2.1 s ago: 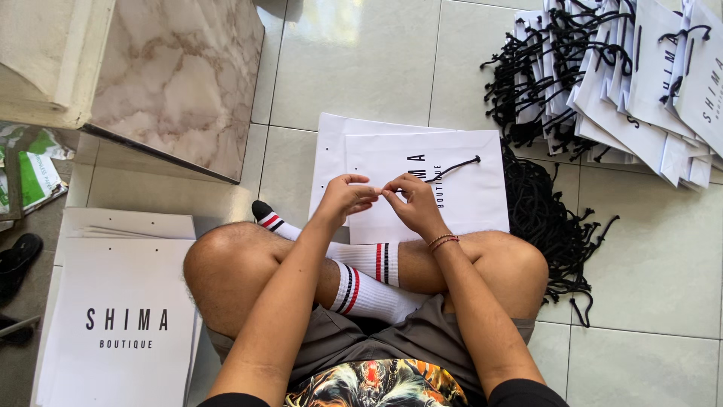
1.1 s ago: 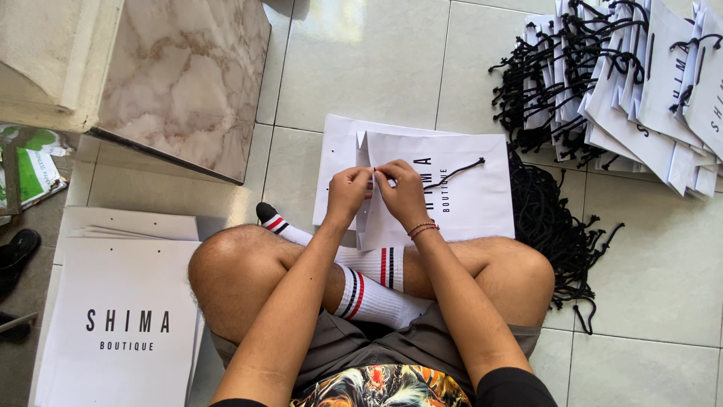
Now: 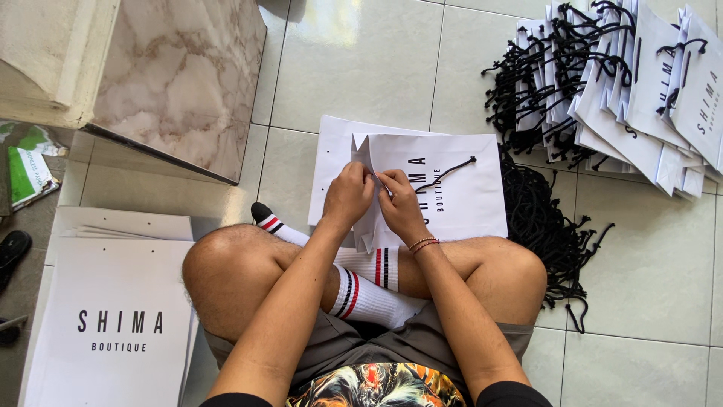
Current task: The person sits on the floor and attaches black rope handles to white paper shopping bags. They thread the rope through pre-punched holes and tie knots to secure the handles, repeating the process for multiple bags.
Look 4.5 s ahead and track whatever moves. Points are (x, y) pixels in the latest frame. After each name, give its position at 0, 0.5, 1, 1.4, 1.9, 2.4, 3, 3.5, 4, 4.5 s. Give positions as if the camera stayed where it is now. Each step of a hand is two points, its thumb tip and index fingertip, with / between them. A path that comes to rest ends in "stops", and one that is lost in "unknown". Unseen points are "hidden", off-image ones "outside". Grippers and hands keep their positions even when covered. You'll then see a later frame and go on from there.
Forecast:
black rope handle: (433, 183) (431, 182) (377, 164) (380, 177) (391, 174) (396, 179) (394, 179) (386, 177) (375, 165) (426, 156)
left hand: (367, 177)/(365, 175) (369, 178)/(365, 178) (371, 156)/(374, 157) (372, 176)/(382, 179) (384, 173)/(383, 172) (383, 187)/(381, 192) (391, 184)/(391, 182) (392, 181)/(391, 178) (379, 166)/(379, 161) (360, 187)/(357, 184)
right hand: (382, 188)/(373, 173) (381, 187)/(373, 170) (387, 183)/(381, 164) (387, 181)/(390, 154) (390, 185)/(384, 176) (387, 191)/(390, 195) (400, 180)/(395, 180) (397, 172)/(389, 170) (365, 189)/(371, 191) (490, 170)/(492, 153)

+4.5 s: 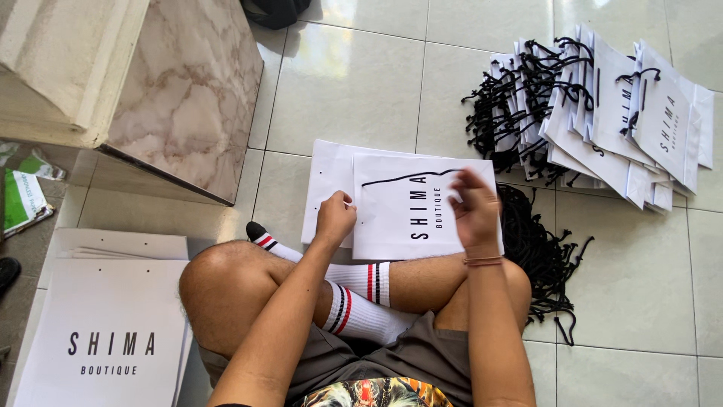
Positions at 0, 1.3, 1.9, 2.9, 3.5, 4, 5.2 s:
black rope handle: (412, 175) (390, 196) (392, 196) (389, 196) (388, 195) (375, 201) (379, 214)
left hand: (351, 207)/(349, 204) (379, 214)/(378, 208) (355, 220)/(352, 216) (362, 222)/(359, 224) (362, 221)/(361, 223) (371, 198)/(374, 196) (380, 219)/(378, 221)
right hand: (472, 187)/(472, 172) (381, 221)/(381, 209) (368, 221)/(369, 222) (367, 226)/(364, 219) (372, 225)/(369, 216) (368, 227)/(367, 211) (384, 220)/(387, 224)

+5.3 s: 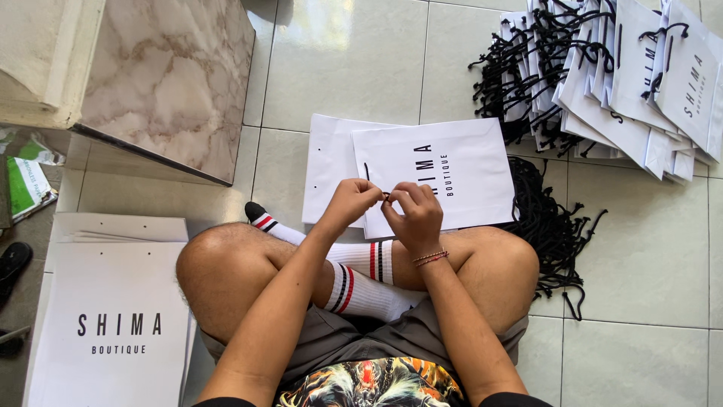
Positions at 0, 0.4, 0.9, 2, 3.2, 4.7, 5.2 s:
white SHIMA paper bag: (433, 177) (433, 177) (433, 177) (435, 175) (418, 183) stops
black rope handle: (380, 193) (382, 185) (382, 186) (363, 175) (319, 142) stops
black rope handle: hidden hidden hidden hidden (431, 188) (449, 185) (445, 197)
left hand: (381, 195)/(380, 200) (387, 193)/(391, 186) (392, 194)/(390, 189) (361, 199)/(363, 189) (372, 187)/(362, 165) (374, 179)/(368, 173) (387, 193)/(384, 185)
right hand: (386, 198)/(389, 202) (394, 190)/(389, 183) (399, 187)/(394, 185) (506, 185)/(509, 175) (414, 177)/(416, 175) (400, 186)/(396, 182) (390, 197)/(391, 191)

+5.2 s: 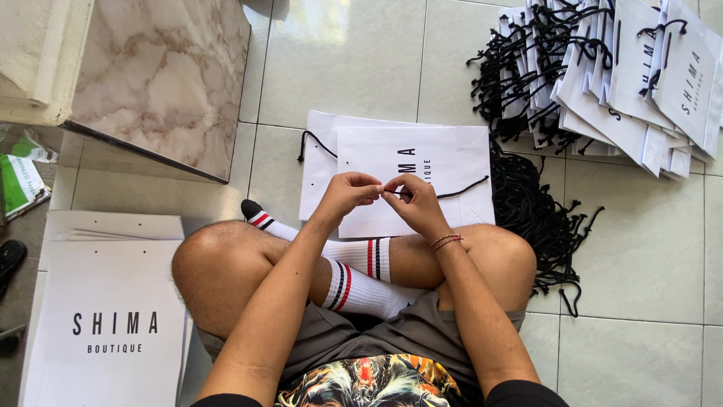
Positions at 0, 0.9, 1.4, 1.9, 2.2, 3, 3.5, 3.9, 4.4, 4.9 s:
black rope handle: (441, 196) (428, 189) (422, 189) (419, 187) (414, 186) (377, 167) (374, 175) (375, 169) (372, 173) (379, 171)
left hand: (382, 191)/(380, 183) (361, 172)/(358, 158) (358, 162)/(363, 161) (356, 166)/(355, 168) (354, 172)/(350, 172) (366, 172)/(376, 168) (370, 176)/(370, 168) (371, 177)/(373, 174) (372, 181)/(371, 186) (374, 180)/(378, 175)
right hand: (385, 195)/(386, 189) (365, 159)/(366, 163) (364, 174)/(363, 165) (368, 177)/(360, 162) (366, 176)/(360, 159) (400, 158)/(383, 147) (388, 183)/(382, 179) (376, 178)/(373, 166) (376, 184)/(377, 188) (383, 176)/(381, 170)

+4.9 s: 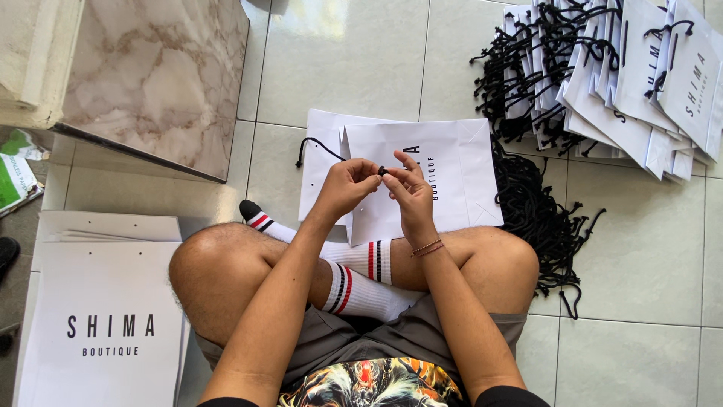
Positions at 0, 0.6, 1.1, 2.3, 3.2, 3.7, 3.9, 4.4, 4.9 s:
black rope handle: (382, 172) (380, 175) (365, 168) (380, 170) (389, 175) (392, 175) (392, 174) (392, 173) (385, 173)
left hand: (377, 180)/(381, 176) (381, 181)/(381, 179) (372, 170)/(374, 164) (382, 191)/(381, 184) (351, 199)/(355, 195) (358, 195)/(363, 194) (361, 193)/(363, 191) (359, 197)/(357, 197) (363, 194)/(358, 196)
right hand: (386, 177)/(384, 170) (390, 174)/(386, 175) (366, 179)/(371, 180) (383, 201)/(384, 185) (365, 194)/(369, 196) (370, 200)/(365, 195) (371, 200)/(364, 192) stops

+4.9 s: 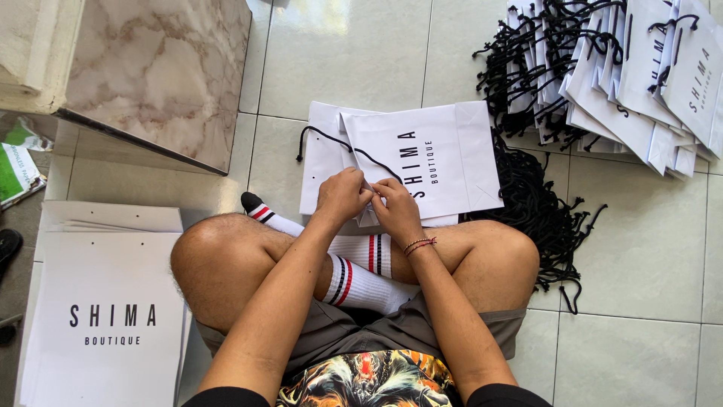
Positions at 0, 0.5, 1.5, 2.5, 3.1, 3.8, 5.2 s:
white SHIMA paper bag: (423, 163) (421, 151) stops
black rope handle: (320, 131) (320, 131) (320, 131) (320, 131) (320, 131) (320, 131) (324, 152)
black rope handle: (386, 168) (386, 165) (377, 182) (378, 185) (380, 182) (362, 184) (364, 192)
left hand: (364, 190)/(360, 192) (371, 190)/(356, 195) (379, 189)/(379, 172) (381, 188)/(378, 196) (393, 183)/(392, 180) (359, 178)/(336, 153) (361, 189)/(363, 193)
right hand: (375, 194)/(369, 185) (372, 194)/(370, 187) (385, 193)/(386, 183) (384, 192)/(387, 195) (401, 178)/(397, 177) (381, 200)/(381, 167) (376, 205)/(376, 206)

